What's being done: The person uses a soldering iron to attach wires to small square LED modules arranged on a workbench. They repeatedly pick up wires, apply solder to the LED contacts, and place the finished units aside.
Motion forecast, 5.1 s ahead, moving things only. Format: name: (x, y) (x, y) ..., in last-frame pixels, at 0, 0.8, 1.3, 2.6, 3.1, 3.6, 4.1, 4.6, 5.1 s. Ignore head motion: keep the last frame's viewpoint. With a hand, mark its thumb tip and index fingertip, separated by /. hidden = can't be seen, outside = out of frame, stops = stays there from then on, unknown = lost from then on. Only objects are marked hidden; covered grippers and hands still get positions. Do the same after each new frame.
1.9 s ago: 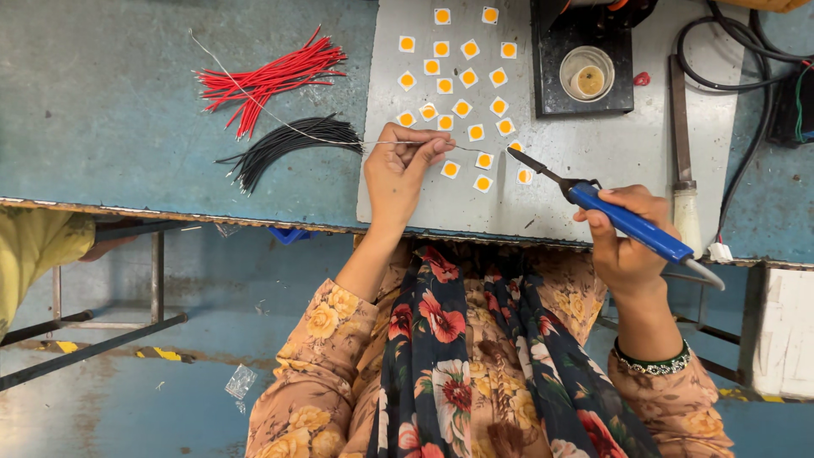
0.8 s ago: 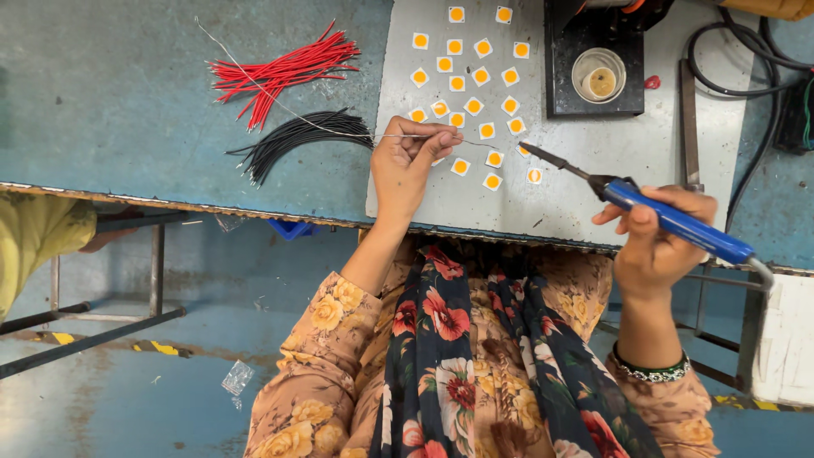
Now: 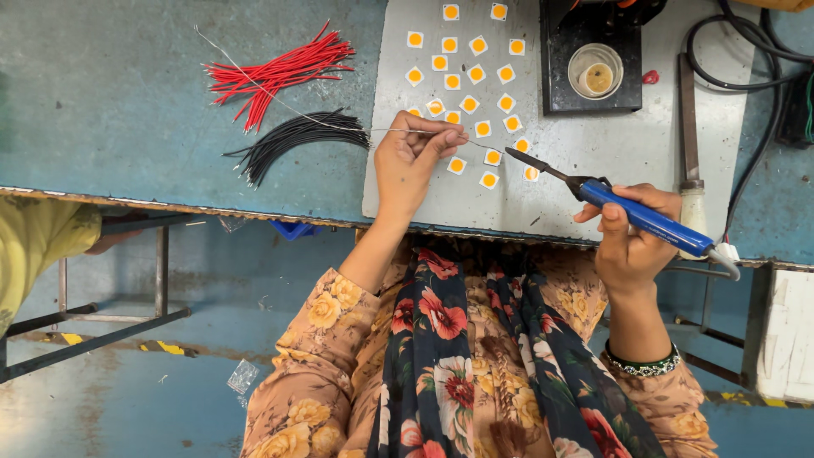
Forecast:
blue soldering iron: (613, 202) (596, 207) (635, 202) (576, 217) (624, 216) (602, 231) (600, 234) (574, 239) (585, 240)
thin silver solder wire: (322, 123) (323, 123) (307, 121) (316, 129) (320, 132) (327, 134) (329, 134) (329, 135) (317, 139)
left hand: (449, 131)/(439, 129) (451, 131)/(440, 131) (429, 129)/(416, 127) (440, 144)/(431, 143) (442, 145)/(430, 143) (456, 154)/(446, 152) (459, 157)/(450, 153) (458, 156)/(449, 152) (439, 160)/(432, 158)
right hand: (603, 207)/(620, 195) (588, 207)/(607, 191) (627, 208)/(644, 193) (568, 221)/(588, 205) (627, 226)/(643, 208) (600, 240)/(618, 223) (599, 241)/(616, 223) (563, 258)/(583, 244) (582, 249)/(599, 229)

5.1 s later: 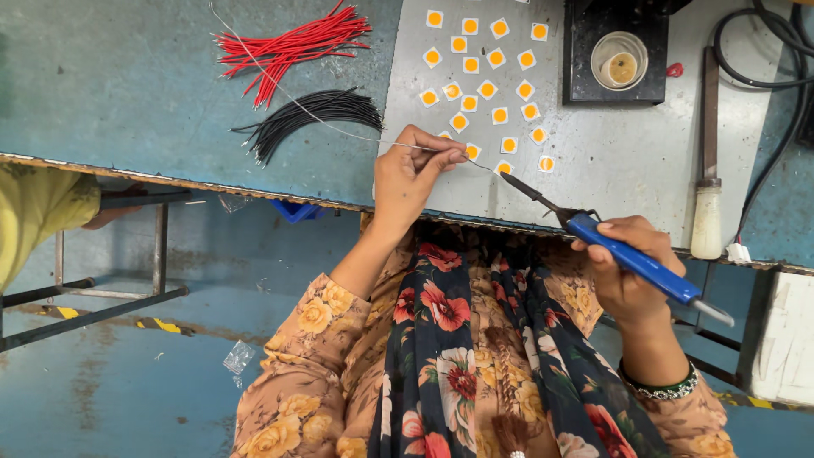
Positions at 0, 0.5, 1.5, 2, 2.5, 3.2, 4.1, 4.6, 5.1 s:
blue soldering iron: (599, 238) (588, 237) (584, 235) (626, 218) (597, 206) (566, 205) (601, 235) (591, 233) (588, 222)
thin silver solder wire: (326, 123) (325, 124) (325, 122) (305, 126) (308, 117) (315, 113) (331, 127) (330, 126) (308, 135)
left hand: (451, 150)/(443, 148) (453, 151)/(448, 149) (457, 151)/(451, 149) (424, 139)/(413, 136) (430, 133)/(419, 131) (439, 133)/(430, 132) (466, 154)/(460, 152) (467, 154)/(460, 151) (420, 147)/(410, 146)
right hand: (596, 248)/(614, 228) (579, 246)/(599, 229) (574, 240)/(596, 224) (618, 229)/(637, 206) (592, 214)/(609, 199) (553, 214)/(575, 197) (595, 245)/(613, 227) (586, 240)/(606, 223) (584, 228)/(601, 210)

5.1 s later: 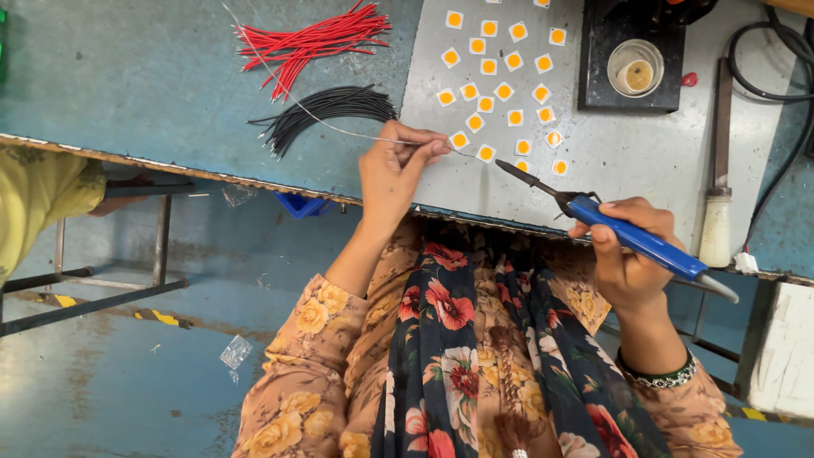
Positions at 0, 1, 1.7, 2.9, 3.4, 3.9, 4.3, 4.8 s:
blue soldering iron: (600, 220) (608, 195) (576, 153) (575, 182) (565, 185) (578, 182) (569, 186) (569, 188)
thin silver solder wire: (323, 122) (318, 115) (327, 85) (325, 104) stops
left hand: (435, 141)/(424, 139) (430, 134)/(419, 133) (442, 94)/(432, 96) (439, 118)/(432, 118) stops
right hand: (597, 226)/(613, 208) (607, 205)/(621, 184) (574, 162)/(591, 151) (569, 183)/(586, 166) (560, 191)/(577, 176) (568, 188)/(586, 172) (563, 189)/(580, 174) (561, 192)/(580, 176)

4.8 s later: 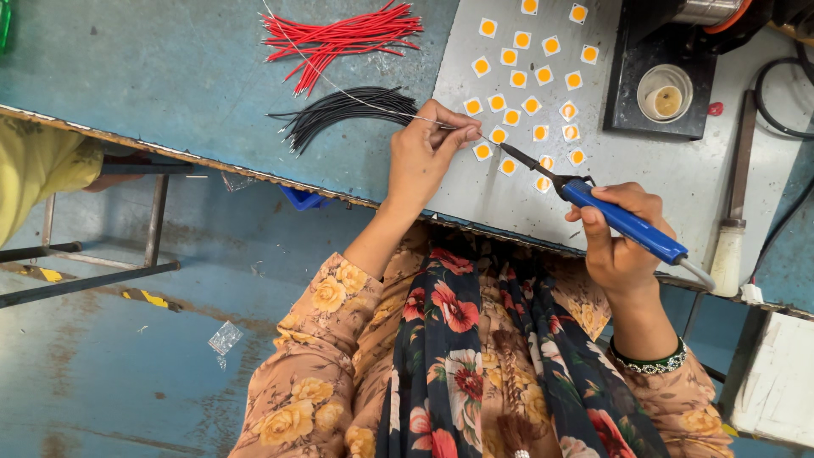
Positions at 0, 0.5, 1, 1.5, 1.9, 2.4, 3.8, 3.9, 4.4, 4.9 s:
blue soldering iron: (593, 205) (584, 207) (604, 208) (590, 209) (588, 211) (574, 213) (616, 196) (608, 200) (590, 208) (580, 213)
left hand: (468, 127)/(461, 125) (466, 124)/(458, 122) (455, 138)/(446, 136) (462, 138)/(457, 136) (463, 137)/(459, 135) (462, 138)/(458, 136) (460, 137)/(454, 136) stops
right hand: (584, 209)/(605, 194) (573, 214)/(596, 199) (603, 213)/(621, 197) (584, 216)/(602, 201) (584, 216)/(601, 202) (557, 228)/(577, 214) (623, 202)/(627, 194) (615, 205)/(625, 196) (585, 214)/(604, 196) (573, 219)/(590, 205)

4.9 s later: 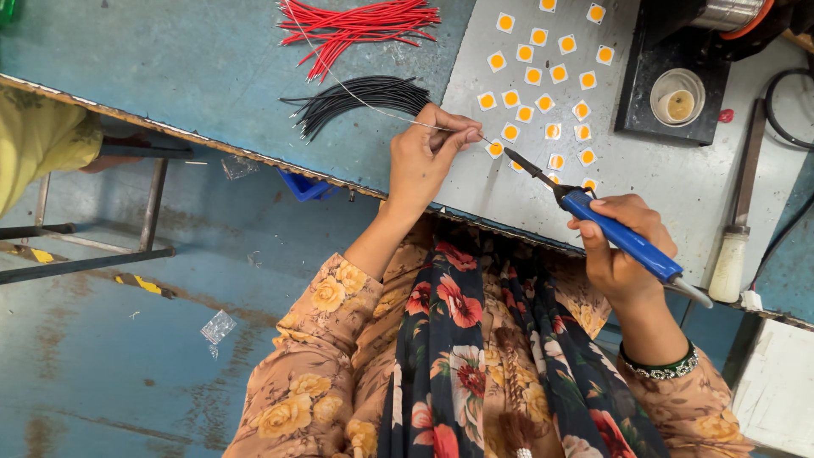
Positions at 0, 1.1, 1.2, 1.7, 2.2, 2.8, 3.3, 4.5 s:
blue soldering iron: (590, 215) (592, 209) (630, 209) (616, 199) (607, 202) (583, 217) stops
right hand: (582, 221)/(600, 207) (570, 212)/(594, 202) (627, 217)/(647, 194) (625, 210)/(634, 199) (606, 209)/(622, 196) (570, 222)/(589, 212) (568, 221)/(591, 210) (575, 217)/(596, 205)

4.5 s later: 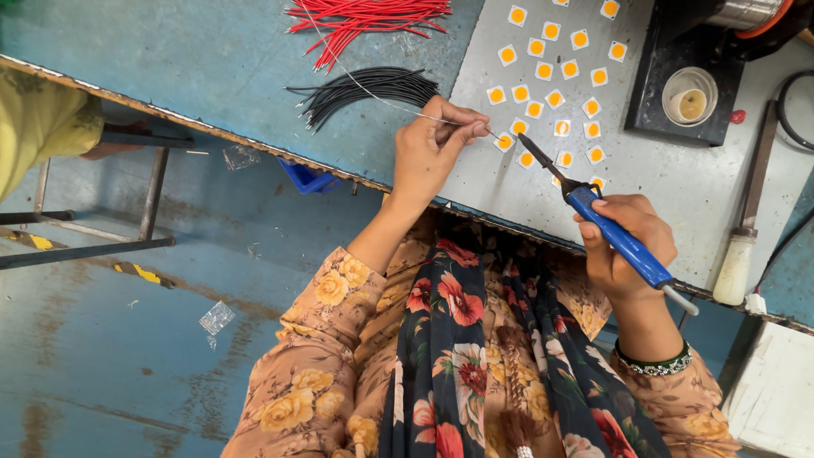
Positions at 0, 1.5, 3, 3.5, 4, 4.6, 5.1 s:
blue soldering iron: (593, 214) (649, 200) (632, 206) (609, 206) (612, 206) (604, 207) (633, 206)
left hand: (475, 123)/(467, 122) (488, 113)/(481, 111) (470, 118)/(463, 117) (470, 124)/(467, 119) (470, 125)/(468, 120) (472, 127)/(470, 122) (469, 121)/(468, 117)
right hand: (582, 219)/(604, 207) (663, 206)/(660, 195) (637, 210)/(647, 200) (612, 215)/(622, 203) (613, 212)/(627, 197) (603, 216)/(619, 200) (633, 218)/(645, 202)

